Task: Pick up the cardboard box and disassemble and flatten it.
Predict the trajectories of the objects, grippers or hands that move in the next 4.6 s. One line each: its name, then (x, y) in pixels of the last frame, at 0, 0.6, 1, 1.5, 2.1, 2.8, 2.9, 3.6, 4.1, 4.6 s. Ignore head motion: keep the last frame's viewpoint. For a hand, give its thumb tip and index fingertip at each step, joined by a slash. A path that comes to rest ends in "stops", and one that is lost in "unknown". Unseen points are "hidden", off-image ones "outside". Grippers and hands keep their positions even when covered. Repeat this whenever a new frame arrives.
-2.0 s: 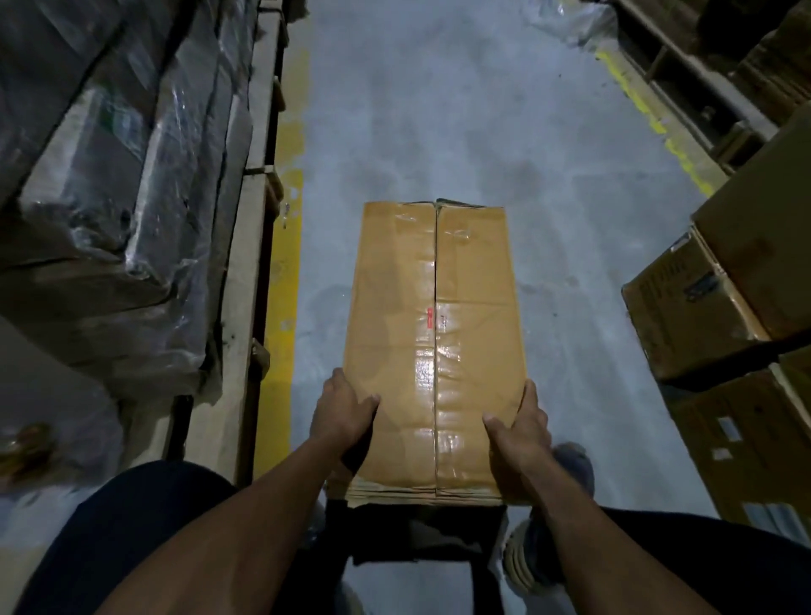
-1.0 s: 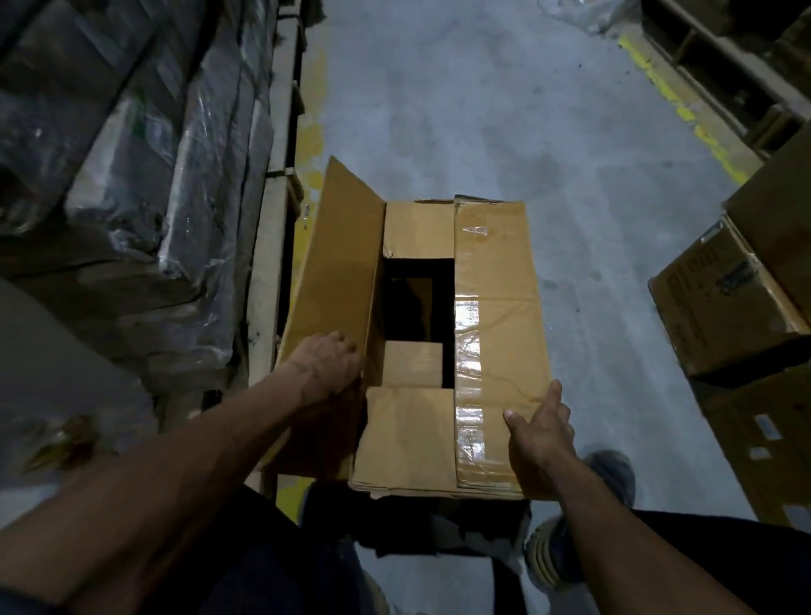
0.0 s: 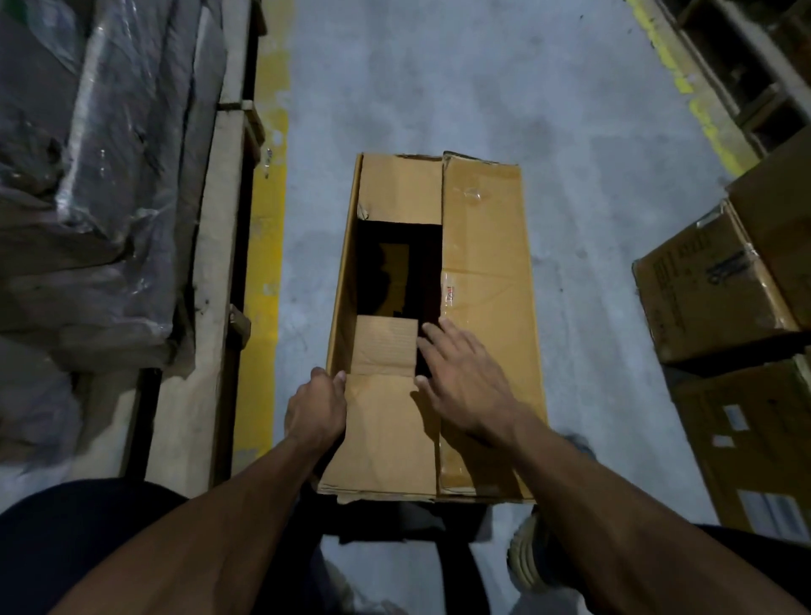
brown boAt cardboard box: (433, 330) (443, 334) (454, 338) (438, 326) (439, 268) (438, 270) (434, 286) (417, 321) (408, 359) (418, 329)
left hand: (337, 369)/(326, 389) (339, 371)/(324, 386) (339, 371)/(322, 387) (337, 362)/(326, 383) (386, 309)/(362, 276) (422, 360)/(401, 374) (416, 418)/(402, 401) (393, 477)/(395, 469) (427, 441)/(402, 448) (410, 218)/(411, 240)
right hand: (411, 371)/(415, 329) (526, 345)/(548, 336) (556, 372)/(574, 371) (539, 367)/(533, 396) (544, 330)/(524, 332) (530, 337)/(533, 331) (529, 339)/(532, 332) (524, 402)/(525, 404) (517, 407)/(524, 412) (509, 303)/(514, 301)

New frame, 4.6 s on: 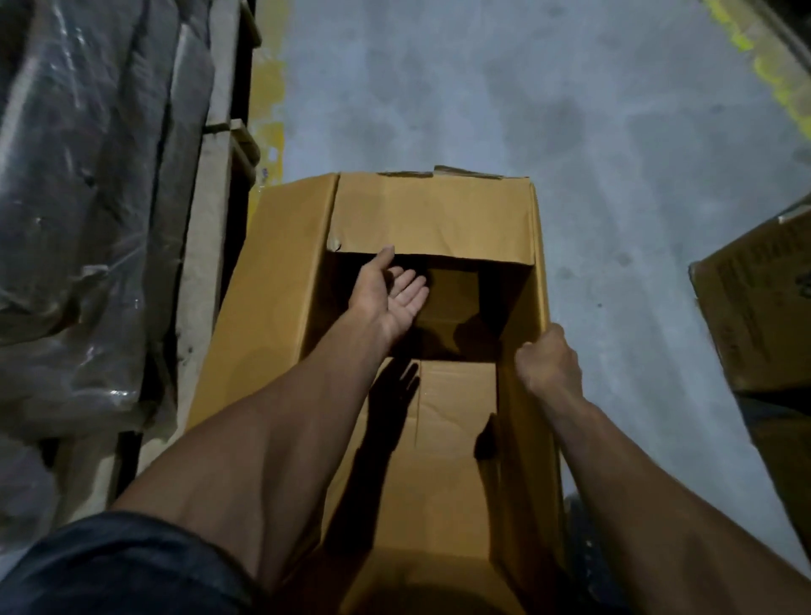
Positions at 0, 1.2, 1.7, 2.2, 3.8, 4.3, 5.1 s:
brown boAt cardboard box: (418, 380) (426, 342) (416, 349) (416, 386) (508, 390) (478, 348) (493, 359)
left hand: (400, 249)/(407, 271) (434, 192)/(427, 189) (365, 251)/(345, 210) (308, 415)/(294, 408) (458, 481)/(451, 379) (496, 541)/(474, 478) (473, 408)/(453, 360)
right hand: (530, 344)/(538, 338) (524, 345)/(535, 333) (526, 346)/(536, 336) (527, 437)/(535, 418) (809, 489)/(809, 478) (761, 436)/outside (746, 428)/(753, 401)

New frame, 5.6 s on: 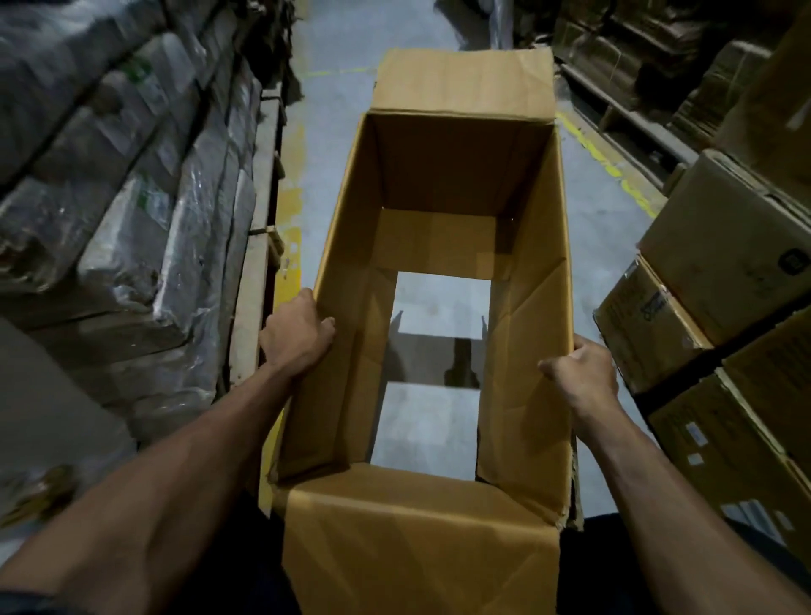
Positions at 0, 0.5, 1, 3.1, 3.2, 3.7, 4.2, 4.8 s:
brown boAt cardboard box: (431, 330) (448, 328) (522, 359) outside outside outside outside outside
left hand: (333, 315)/(312, 308) (344, 333)/(336, 325) (431, 436)/(420, 387) outside outside outside outside outside
right hand: (540, 353)/(549, 334) (556, 346)/(561, 329) (573, 341)/(575, 329) outside outside outside outside outside

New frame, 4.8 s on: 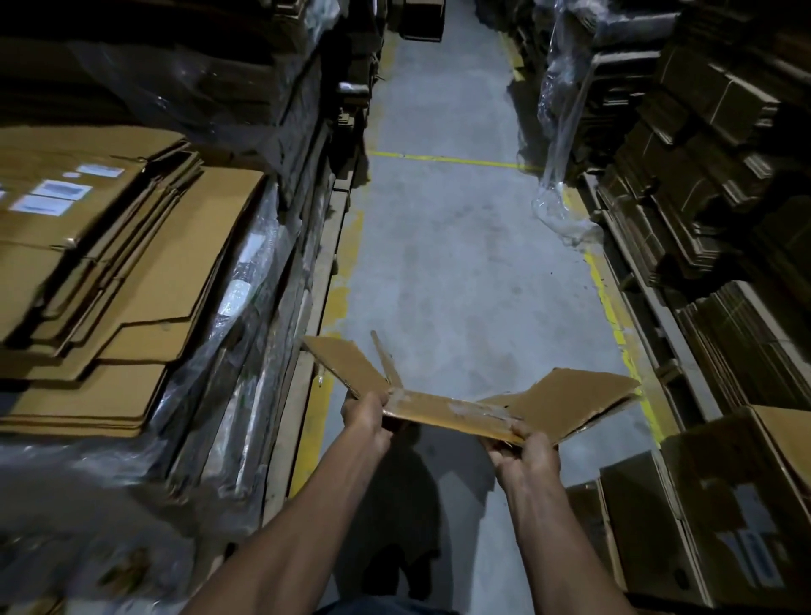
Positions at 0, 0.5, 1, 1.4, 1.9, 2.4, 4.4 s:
brown boAt cardboard box: (463, 408) (517, 438) (678, 568) outside outside (66, 344) outside
left hand: (392, 402)/(381, 385) (409, 450)/(379, 427) (477, 589)/(417, 520) outside (53, 534)/(42, 510) (181, 528)/(202, 520) outside
right hand: (502, 432)/(519, 421) (542, 451)/(549, 433) (665, 545)/(624, 485) outside/(490, 467) (238, 361)/(230, 358) (301, 361)/(306, 356) (176, 146)/(169, 163)

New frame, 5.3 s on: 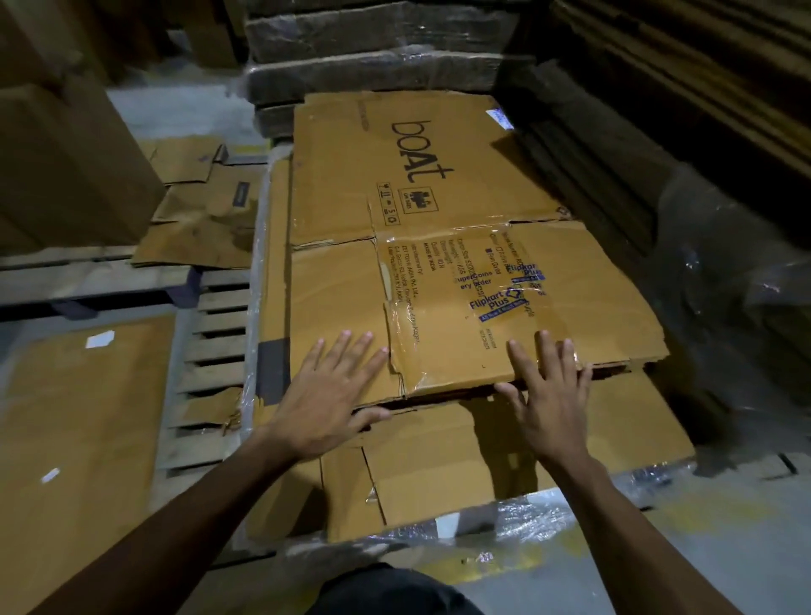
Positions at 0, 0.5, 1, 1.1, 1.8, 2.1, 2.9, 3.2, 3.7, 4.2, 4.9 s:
brown boAt cardboard box: (444, 241) (438, 210) (424, 225) (424, 225) hidden hidden hidden hidden hidden hidden hidden
left hand: (390, 408)/(380, 343) (382, 347)/(375, 301) (494, 402)/(504, 359) (553, 457)/(562, 407) unknown
right hand: (497, 374)/(511, 345) (486, 322)/(491, 298) (587, 437)/(622, 424) (642, 516)/(690, 514) unknown

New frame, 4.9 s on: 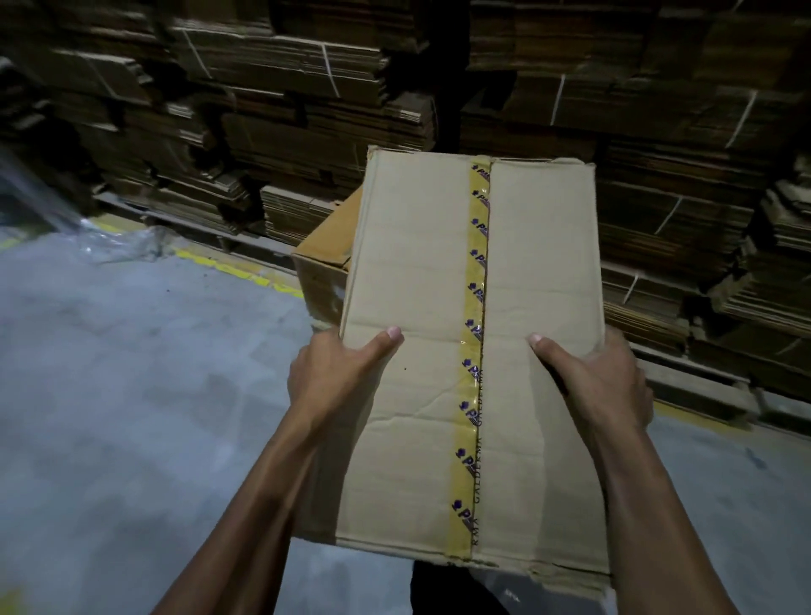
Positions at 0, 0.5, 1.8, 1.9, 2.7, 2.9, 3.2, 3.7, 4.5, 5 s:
pale cardboard box with yellow tape: (469, 361) (310, 331) (249, 588) (249, 586) (283, 594) (275, 603) (260, 609) (256, 604) (250, 603) outside
left hand: (393, 329)/(361, 343) (181, 343)/(163, 371) outside outside outside outside outside outside outside outside
right hand: (535, 332)/(580, 329) (357, 295)/(407, 272) (270, 524)/(274, 502) (274, 530)/(276, 507) (335, 588)/(332, 566) (333, 597)/(327, 575) (310, 596)/(302, 572) (323, 599)/(317, 556) outside/(317, 571) outside/(318, 585)

